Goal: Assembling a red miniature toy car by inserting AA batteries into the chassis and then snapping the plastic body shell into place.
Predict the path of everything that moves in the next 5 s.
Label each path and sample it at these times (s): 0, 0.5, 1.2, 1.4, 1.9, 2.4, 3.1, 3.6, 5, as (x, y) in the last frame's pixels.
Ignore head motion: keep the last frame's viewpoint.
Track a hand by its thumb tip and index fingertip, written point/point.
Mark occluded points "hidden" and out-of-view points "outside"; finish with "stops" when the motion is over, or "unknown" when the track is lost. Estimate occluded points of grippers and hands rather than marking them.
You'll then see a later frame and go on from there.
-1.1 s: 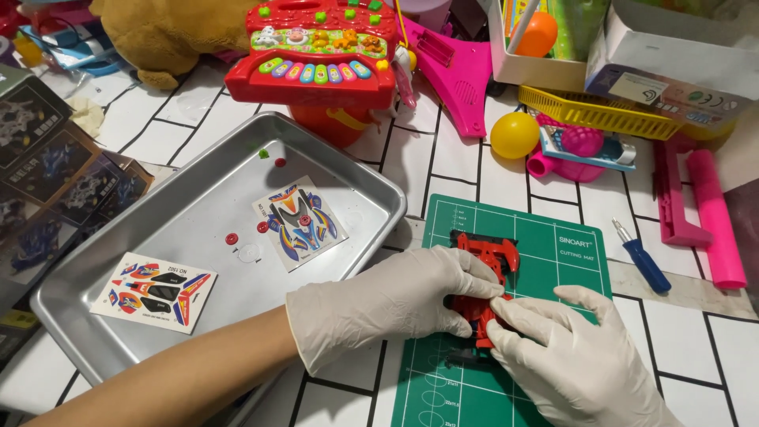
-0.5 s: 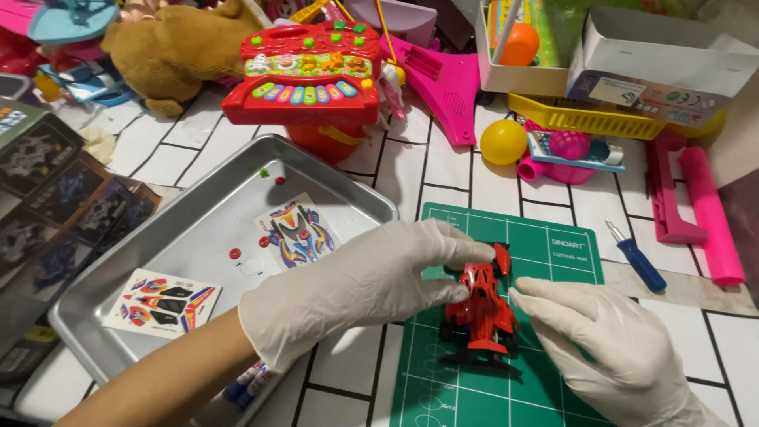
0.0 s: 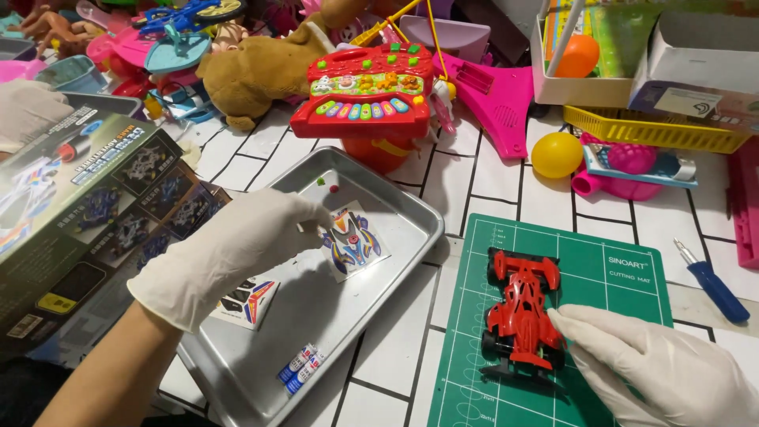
small red roller wheel: hidden hidden hidden (473, 349) (483, 375) stops
left hand: (319, 238)/(331, 231) (289, 256)/(304, 258) (413, 323)/(440, 326) (463, 357)/(484, 352) (471, 388)/(495, 374) (472, 387)/(495, 376) (456, 378)/(491, 367) (319, 254)/(329, 233) (539, 370)/(565, 335)
right hand: (586, 350)/(561, 311) (579, 357)/(555, 321) (583, 354)/(562, 328) (578, 354)/(561, 329) (549, 382)/(544, 347) (545, 381)/(539, 345) (554, 383)/(547, 343) (558, 377)/(545, 340) (545, 375)/(533, 324)

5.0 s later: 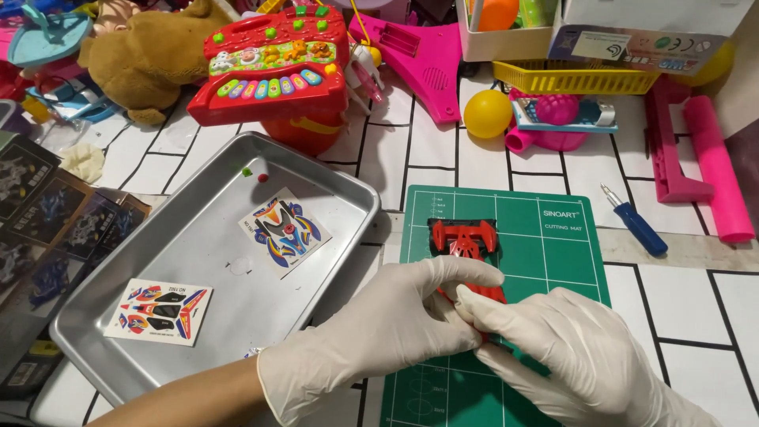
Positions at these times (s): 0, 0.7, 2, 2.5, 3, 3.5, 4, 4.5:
small red roller wheel: hidden (516, 346) (508, 366) stops
small red roller wheel: (289, 229) (289, 229) hidden hidden hidden (539, 230) (508, 242) (506, 241)
left hand: (476, 333)/(498, 293) (482, 358)/(493, 280) (282, 233)/(299, 217) (330, 245)/(348, 221) (485, 324)/(504, 276) (491, 352)/(491, 275) (481, 371)/(483, 317) (481, 371)/(483, 317)
right hand: (483, 335)/(464, 289) (518, 363)/(490, 325) (521, 334)/(510, 285) (520, 319)/(511, 269) (489, 330)/(470, 294) (539, 242)/(551, 200) (507, 250)/(503, 211) (505, 251)/(501, 212)

